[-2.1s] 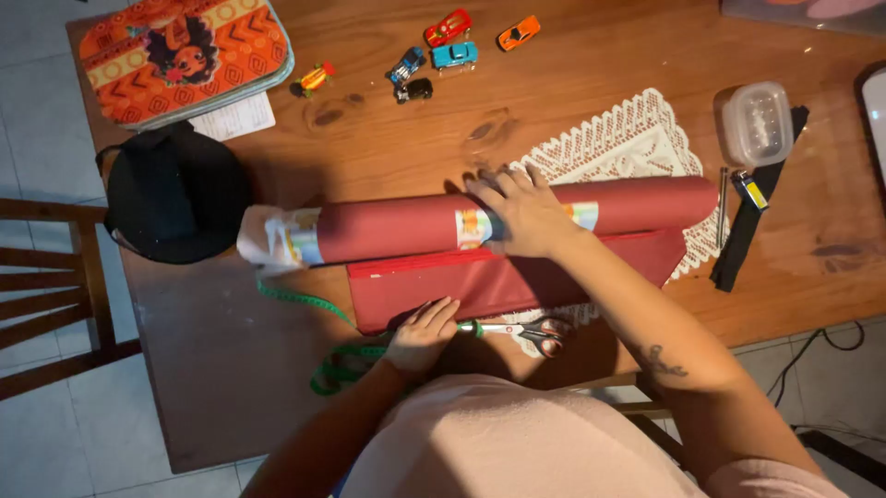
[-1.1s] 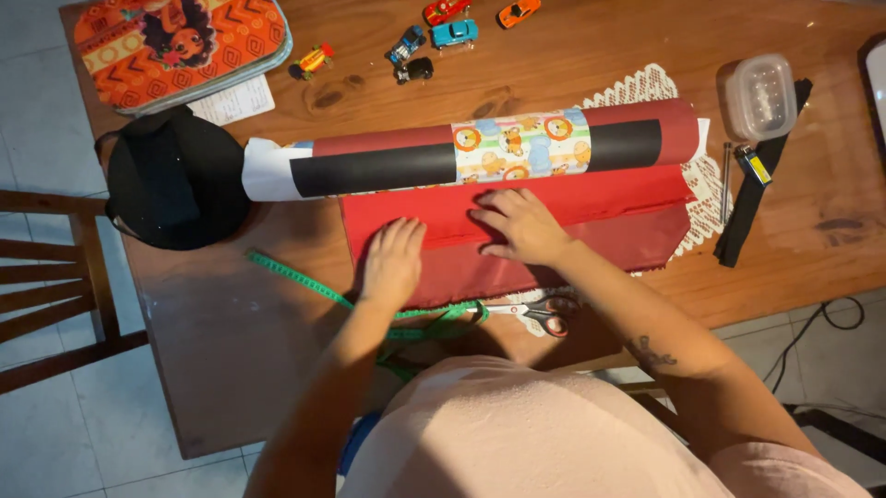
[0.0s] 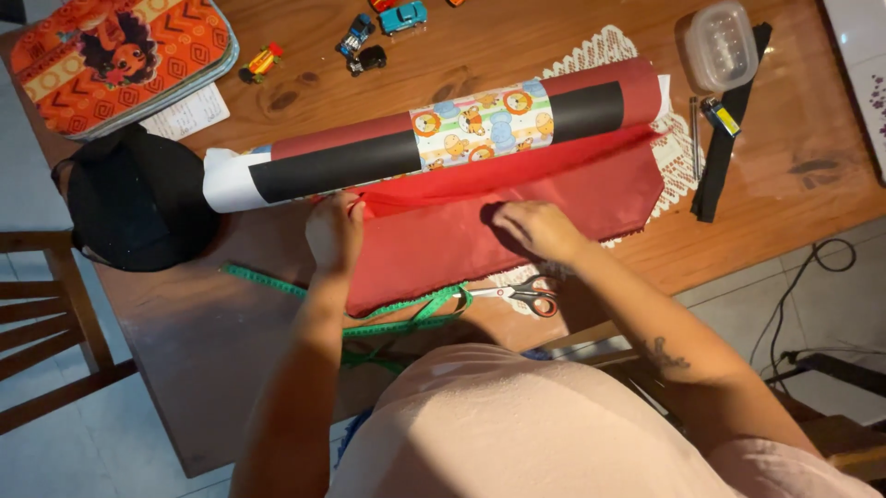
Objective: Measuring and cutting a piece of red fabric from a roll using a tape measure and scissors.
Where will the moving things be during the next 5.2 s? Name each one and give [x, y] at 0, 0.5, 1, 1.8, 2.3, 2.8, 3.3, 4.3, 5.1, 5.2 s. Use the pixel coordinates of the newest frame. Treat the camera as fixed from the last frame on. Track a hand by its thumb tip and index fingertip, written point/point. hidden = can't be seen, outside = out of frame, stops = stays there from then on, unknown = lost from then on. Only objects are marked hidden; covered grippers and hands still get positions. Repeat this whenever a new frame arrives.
roll of layered fabrics: [440, 137] [440, 137] [440, 137] [440, 137] [440, 137] [438, 126] [427, 87] [440, 105] [438, 118] [438, 118]
red fabric sheet: [496, 221] [488, 200] [484, 195] [489, 215] [489, 216] [490, 216] [480, 193] [485, 205] stops
left hand: [361, 206]/[355, 200] [436, 277]/[434, 255] [410, 234]/[403, 230] [424, 239]/[426, 223] [449, 181]/[455, 175] [437, 166]/[451, 95] [431, 104]/[424, 71] [433, 145]/[448, 79] [455, 178]/[451, 132] [483, 230]/[491, 188]
right hand: [497, 225]/[500, 224] [494, 240]/[500, 233] [510, 225]/[510, 220] [509, 209]/[508, 186] [518, 168]/[516, 160] [516, 173]/[517, 161] [500, 129]/[501, 123] [520, 145]/[523, 129] [603, 195]/[625, 164] [610, 190]/[645, 164]

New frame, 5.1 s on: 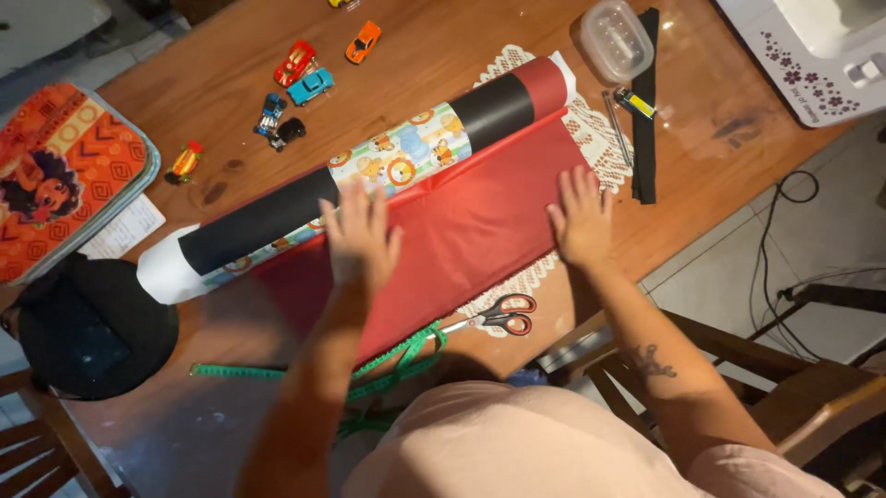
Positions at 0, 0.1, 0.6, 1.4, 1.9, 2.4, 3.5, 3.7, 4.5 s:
left hand: [400, 228]/[382, 189] [441, 270]/[437, 229] [456, 306]/[459, 272] [410, 313]/[402, 315] [384, 312]/[365, 323] [341, 323]/[330, 343] [243, 238]/[217, 203] [247, 240]/[219, 214] [250, 261]/[253, 255]
right hand: [548, 205]/[561, 172] [555, 199]/[581, 167] [575, 187]/[587, 182] [594, 186]/[606, 192] stops

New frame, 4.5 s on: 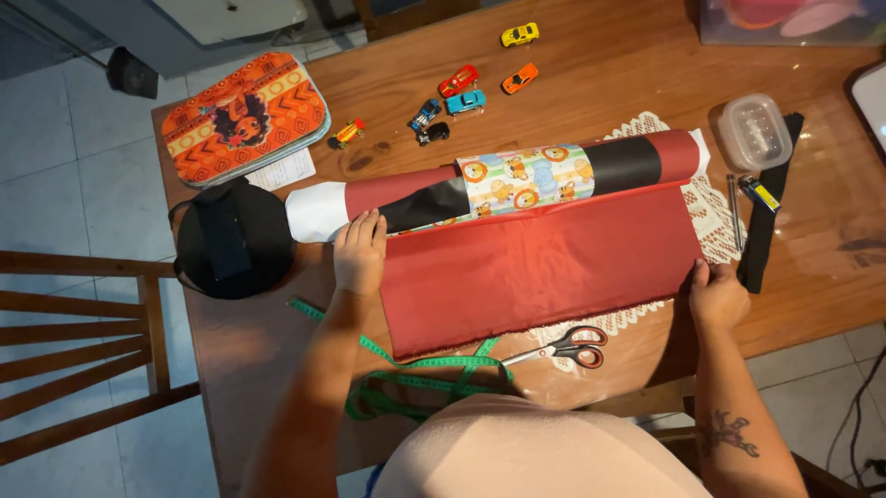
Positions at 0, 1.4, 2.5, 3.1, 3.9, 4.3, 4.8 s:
roll of layered fabrics: [498, 185] [503, 171] [489, 152] stops
red fabric sheet: [537, 270] [547, 264] [538, 257] [536, 245] [532, 245] [527, 240] [541, 246]
left hand: [380, 223]/[384, 219] [433, 210]/[446, 174] [429, 170]/[443, 139] [431, 171]/[443, 138] [469, 209]/[466, 170] [456, 302]/[451, 266] [504, 417]/[532, 489]
right hand: [700, 258]/[709, 276] [560, 227]/[565, 204] [528, 200]/[534, 181] [541, 283]/[543, 264] [525, 284]/[524, 259] [643, 250]/[668, 222] [552, 304]/[555, 291]

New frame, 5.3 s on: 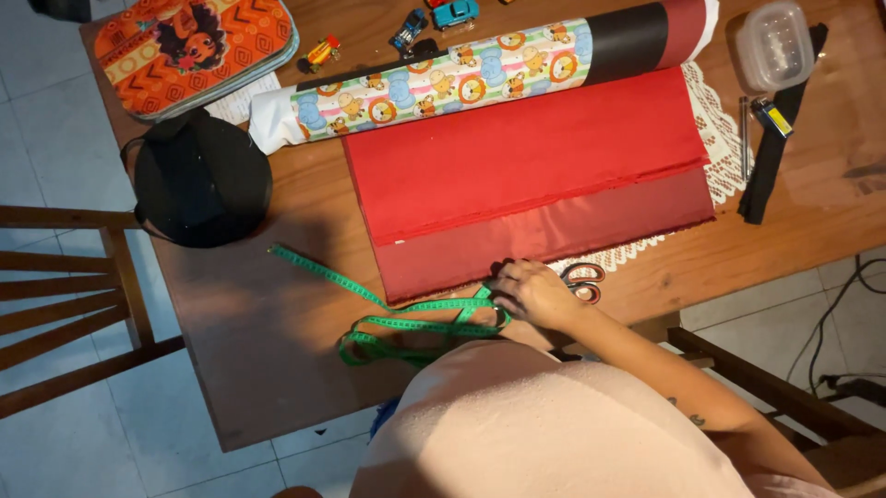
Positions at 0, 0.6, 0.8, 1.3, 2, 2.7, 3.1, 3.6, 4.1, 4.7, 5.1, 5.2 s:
green tape measure: [399, 321] [394, 322] [396, 319] [377, 321] [391, 314] [383, 322] [439, 300] [529, 243] [534, 185] [543, 179] [522, 192] [521, 192]
right hand: [494, 300]/[497, 289] [487, 293]/[487, 290] [487, 294]/[491, 294] [505, 301]/[508, 292] [482, 292]/[480, 283] [443, 306]/[441, 295] [455, 251]/[453, 242] [642, 183]/[642, 174] [673, 146]/[684, 135] [680, 148]/[686, 145] [685, 150]/[696, 146] [685, 149]/[698, 146]

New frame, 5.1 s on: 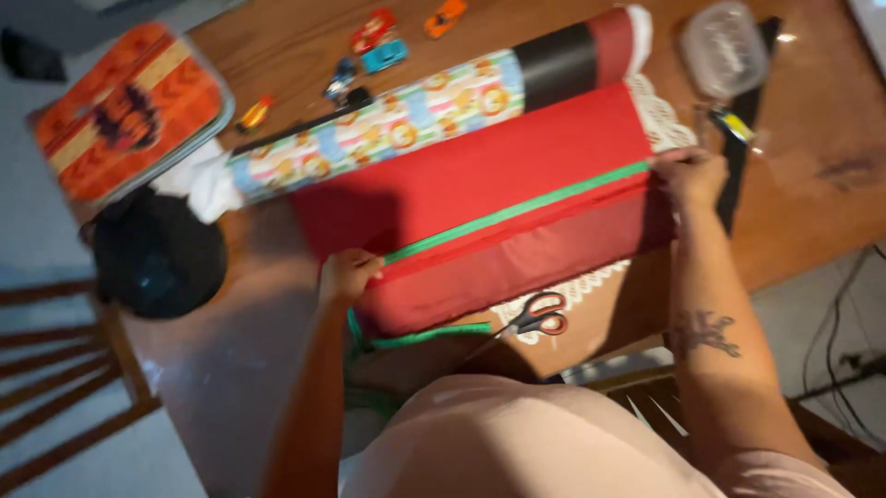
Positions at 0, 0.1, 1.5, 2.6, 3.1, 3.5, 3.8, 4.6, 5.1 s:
green tape measure: [485, 224] [485, 224] [472, 223] [466, 224] stops
left hand: [382, 262]/[380, 266] [368, 266]/[369, 271] [321, 282]/[323, 286] [329, 277]/[323, 277] stops

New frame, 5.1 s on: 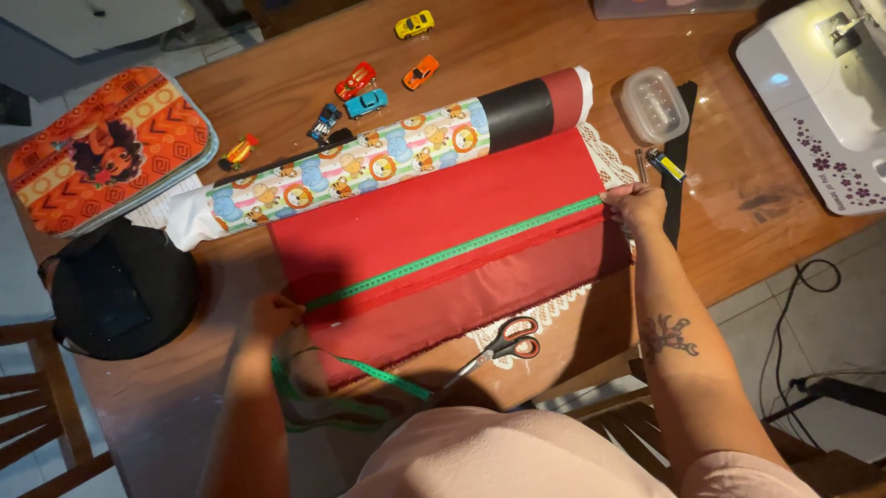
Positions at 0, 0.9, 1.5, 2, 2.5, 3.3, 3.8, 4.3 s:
green tape measure: [436, 259] [438, 255] [437, 262] [350, 338] [438, 298] stops
yellow and red toy car: [239, 152] [239, 152] [239, 152] [239, 152] [239, 152] [292, 116] [329, 133] [321, 121]
dark blue toy car: [325, 123] [325, 123] [325, 123] [325, 123] [325, 123] [317, 129] [419, 100] [405, 50]
orange toy car: [421, 72] [421, 72] [421, 72] [421, 72] [421, 72] [421, 72] [431, 75] [423, 36]
left hand: [300, 309]/[296, 305] [299, 307]/[294, 304] [306, 315]/[295, 315] [213, 426]/[211, 424] [255, 271]/[244, 273] [298, 120]/[287, 116] [339, 154]/[324, 132] [325, 134]/[315, 112]
right hand: [601, 196]/[609, 194] [601, 196]/[610, 193] [605, 194]/[612, 194] [461, 250]/[461, 236] [389, 181]/[399, 129] [331, 136]/[332, 139] [423, 87]/[414, 73] [416, 58]/[413, 34]

